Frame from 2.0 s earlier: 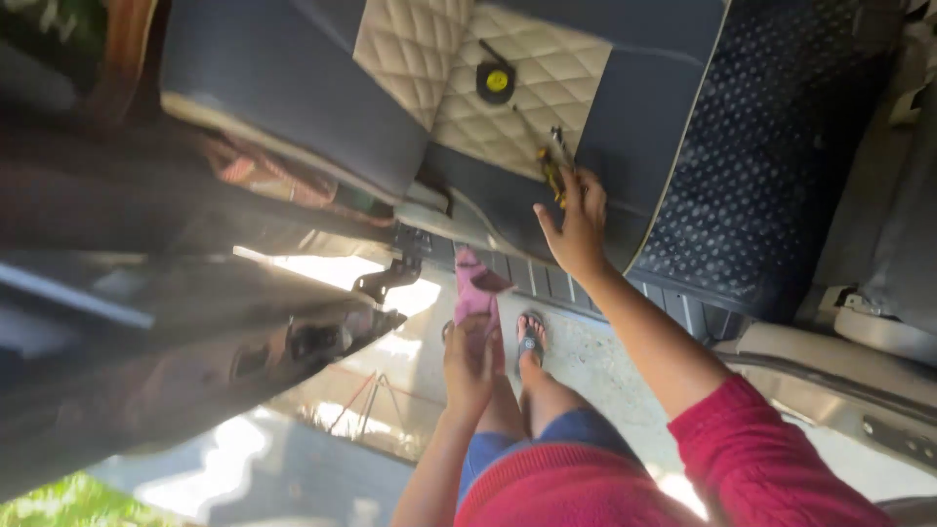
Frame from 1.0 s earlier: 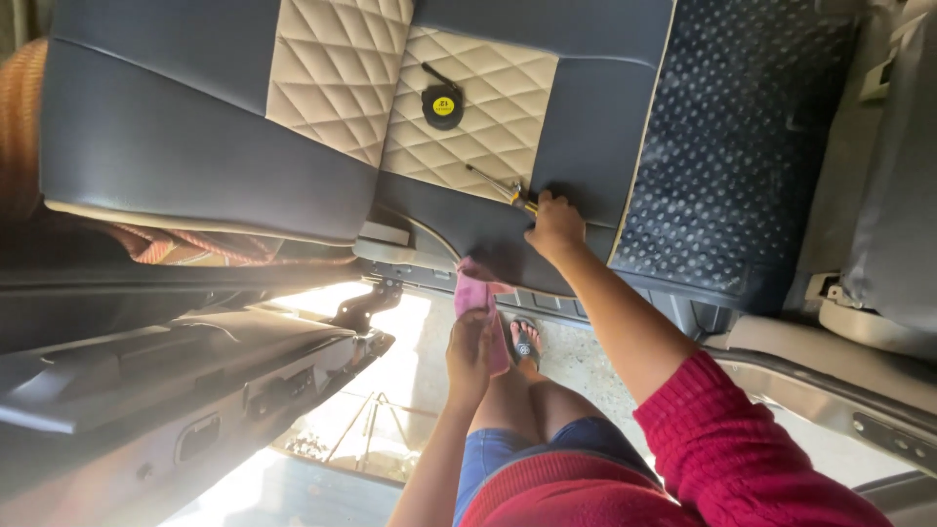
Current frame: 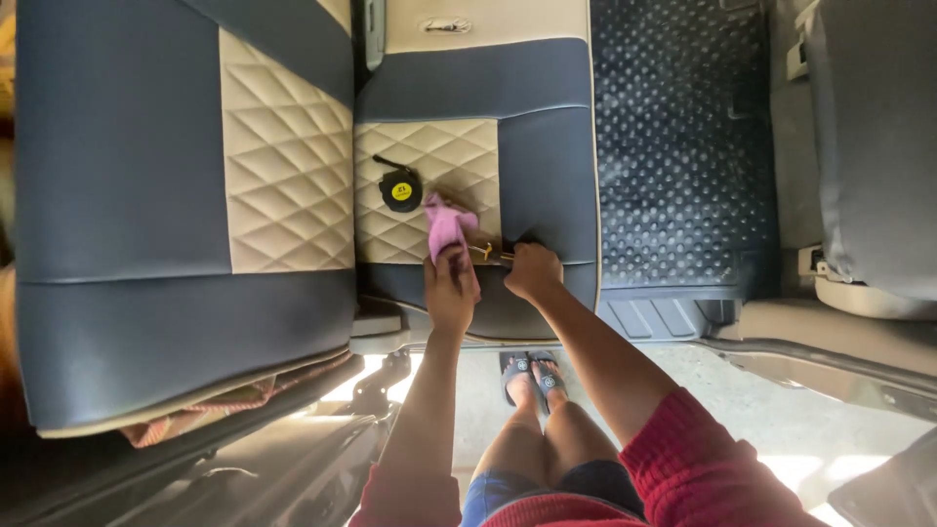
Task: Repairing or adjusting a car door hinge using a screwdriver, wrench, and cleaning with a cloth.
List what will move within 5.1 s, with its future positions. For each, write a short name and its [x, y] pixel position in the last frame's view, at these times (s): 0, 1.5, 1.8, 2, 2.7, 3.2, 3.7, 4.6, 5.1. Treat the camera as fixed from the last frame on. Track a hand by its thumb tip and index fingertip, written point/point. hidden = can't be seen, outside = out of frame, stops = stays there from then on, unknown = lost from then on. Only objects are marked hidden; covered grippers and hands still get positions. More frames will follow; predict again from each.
black and yellow screwdriver: [489, 253] [487, 250] [488, 251] [490, 259] [524, 250] [564, 201] outside outside outside
small silver wrench: [502, 256] hidden hidden hidden [530, 269] [549, 230] outside outside outside
pink cloth: [449, 237] [445, 237] [443, 236] [443, 236] [447, 234] [530, 226] [572, 10] outside outside
left hand: [460, 268]/[458, 249] [457, 266]/[454, 250] [460, 264]/[454, 248] [460, 266]/[453, 249] [453, 258]/[454, 249] [532, 260]/[537, 244] [166, 9]/outside outside outside
right hand: [520, 275]/[519, 261] [513, 280]/[517, 267] [512, 281]/[517, 264] [512, 290]/[518, 268] [515, 283]/[532, 275] [522, 233]/[533, 233] outside/[573, 9] outside outside

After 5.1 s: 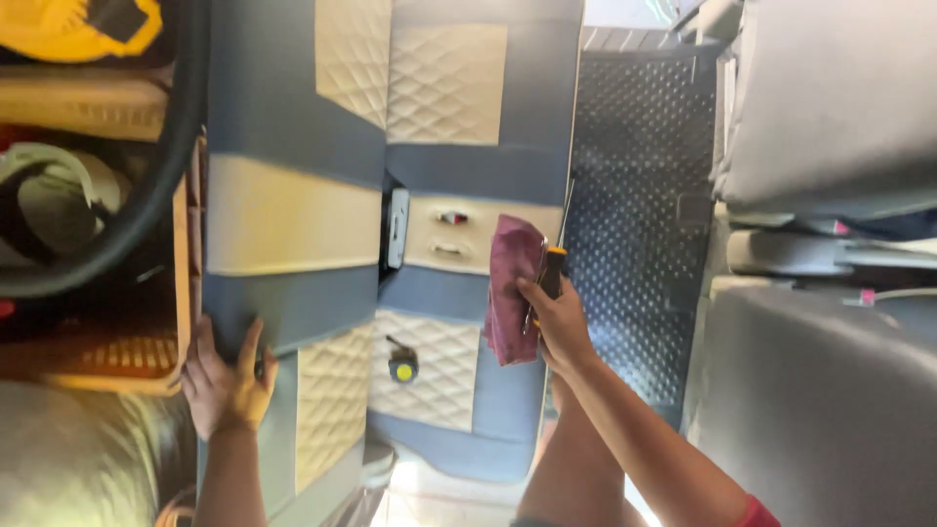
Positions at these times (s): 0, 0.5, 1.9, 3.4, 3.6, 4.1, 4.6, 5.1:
black and yellow screwdriver: [555, 252] [571, 143] outside outside outside outside outside outside
small silver wrench: [536, 283] [554, 180] [543, 7] outside outside outside outside outside
pink cloth: [514, 287] [537, 150] outside outside outside outside outside outside
left hand: [266, 353]/[259, 328] [261, 343]/[258, 318] outside outside outside outside outside outside
right hand: [519, 285]/[523, 282] [543, 175]/[544, 176] outside/[534, 16] outside outside outside outside outside

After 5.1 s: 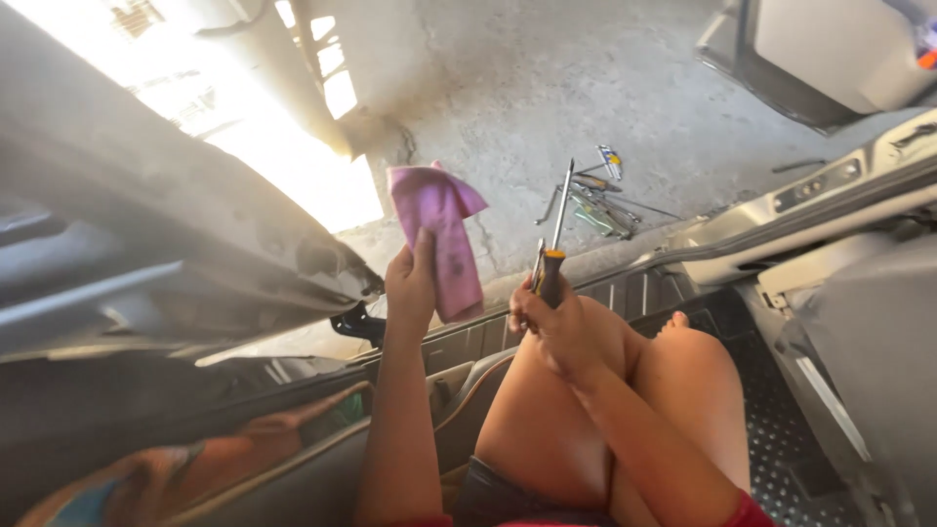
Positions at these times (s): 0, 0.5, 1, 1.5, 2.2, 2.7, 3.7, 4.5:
black and yellow screwdriver: [553, 255] [561, 258] [561, 300] [525, 290] [462, 213] [516, 172] [497, 236] [412, 248]
small silver wrench: [536, 271] [543, 270] [545, 329] [514, 320] [447, 241] [431, 165] [107, 155] [137, 282]
pink cloth: [441, 234] [472, 328] [470, 383] stops
left hand: [430, 239]/[447, 255] [450, 348]/[452, 346] [452, 373]/[445, 371] [468, 338]/[438, 337] [462, 219]/[482, 228] [441, 153]/[440, 186] [164, 190]/[166, 255] [103, 217]/[179, 208]
right hand: [514, 290]/[527, 285] [528, 293]/[536, 286] [532, 342]/[540, 328] [503, 331]/[508, 318] [446, 255]/[454, 249] [493, 208]/[496, 187] [513, 273]/[489, 252] [415, 298]/[410, 262]

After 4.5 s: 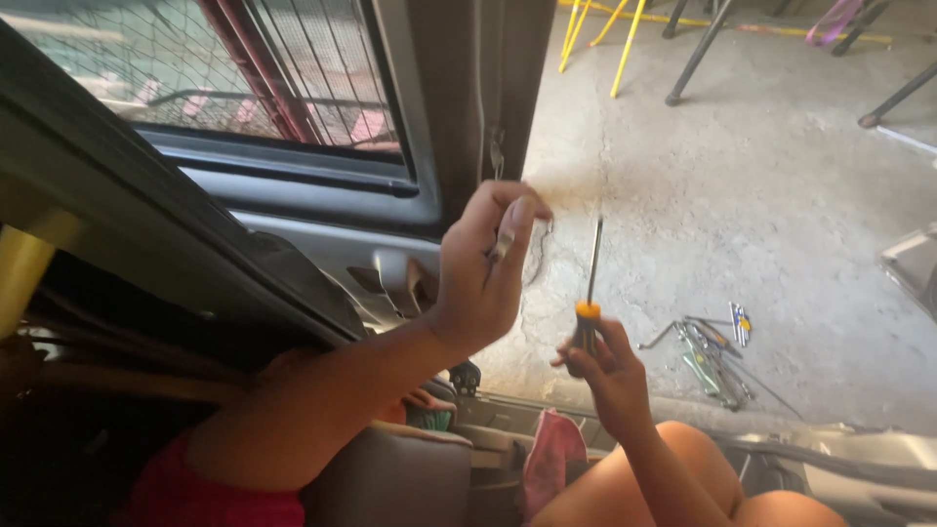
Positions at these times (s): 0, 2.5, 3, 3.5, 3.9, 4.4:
black and yellow screwdriver: [587, 310] [539, 254] [537, 253] [557, 249] [581, 266] [608, 239]
small silver wrench: [498, 249] [519, 271] [519, 259] [543, 252] [536, 253] [519, 227]
left hand: [521, 206]/[539, 216] [538, 243]/[554, 264] [533, 236]/[552, 253] [552, 235]/[570, 249] [578, 251]/[594, 263] [529, 237]/[545, 251]

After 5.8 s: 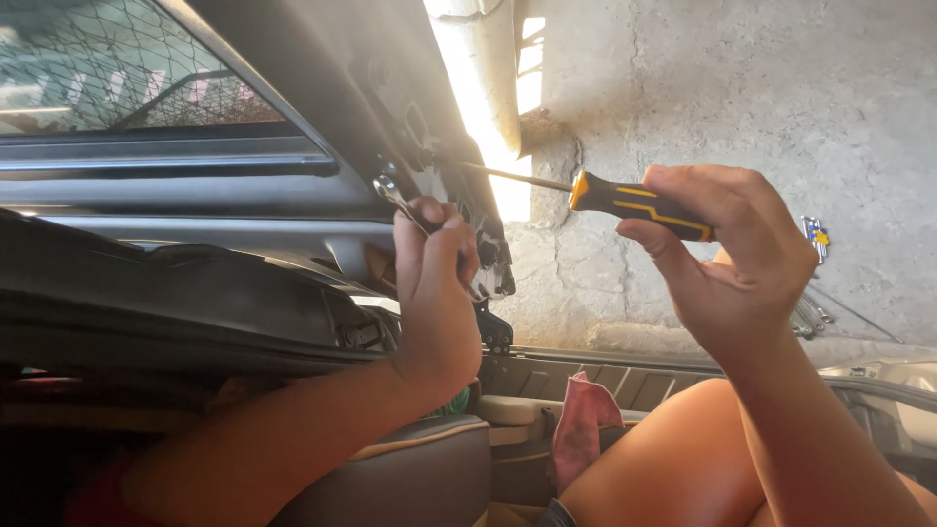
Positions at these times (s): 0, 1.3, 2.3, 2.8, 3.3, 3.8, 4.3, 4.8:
black and yellow screwdriver: [580, 190] [593, 189] [610, 188] [594, 216] [578, 233] [586, 219] [583, 209] [584, 210]
small silver wrench: [417, 218] [494, 243] [507, 251] [515, 260] [514, 247] [547, 261] [546, 274] [546, 263]
left hand: [453, 232]/[444, 229] [514, 249]/[509, 255] [532, 260]/[533, 248] [533, 259]/[535, 246] [533, 257]/[541, 245] [574, 266]/[571, 276] [573, 271]/[576, 270] [568, 262]/[576, 258]
right hand: [624, 211]/[652, 189] [671, 221]/[683, 179] [666, 205]/[667, 173] [645, 249]/[649, 201] [636, 247]/[608, 251] [625, 246]/[641, 217] [624, 209]/[608, 226] [617, 217]/[631, 215]

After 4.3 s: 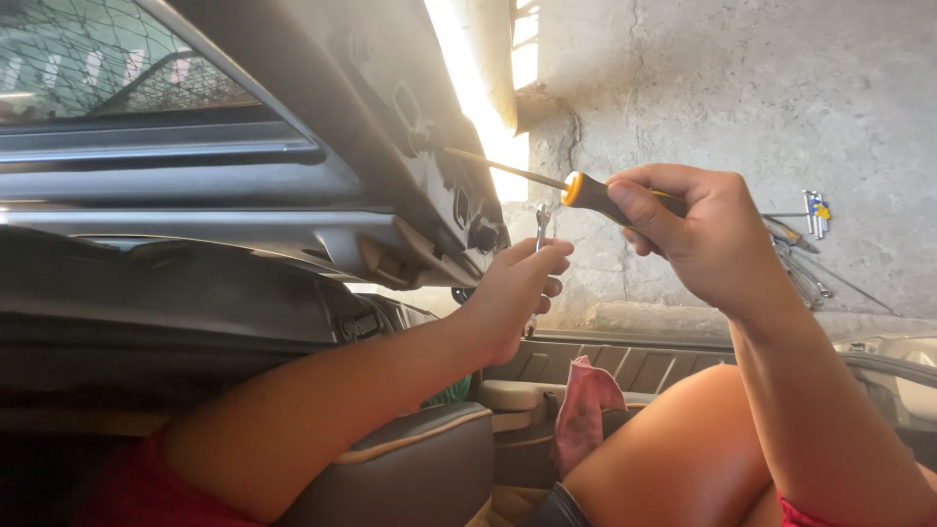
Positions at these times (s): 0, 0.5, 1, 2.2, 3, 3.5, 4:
black and yellow screwdriver: [574, 189] [575, 189] [575, 206] [564, 220] [563, 219] [565, 223] [575, 200]
small silver wrench: [537, 256] [537, 245] [525, 248] [548, 268] [553, 270] [555, 276] [569, 285]
left hand: [565, 253]/[568, 251] [560, 244]/[569, 239] [551, 242]/[554, 246] [567, 282]/[576, 280] [570, 289]/[581, 281] [572, 296]/[584, 286] [586, 304]/[595, 302]
right hand: [616, 188]/[600, 205] [609, 196]/[624, 194] [586, 253]/[639, 205] [590, 234]/[613, 214] [588, 233]/[611, 213] [590, 236]/[614, 215] [595, 209]/[612, 186]

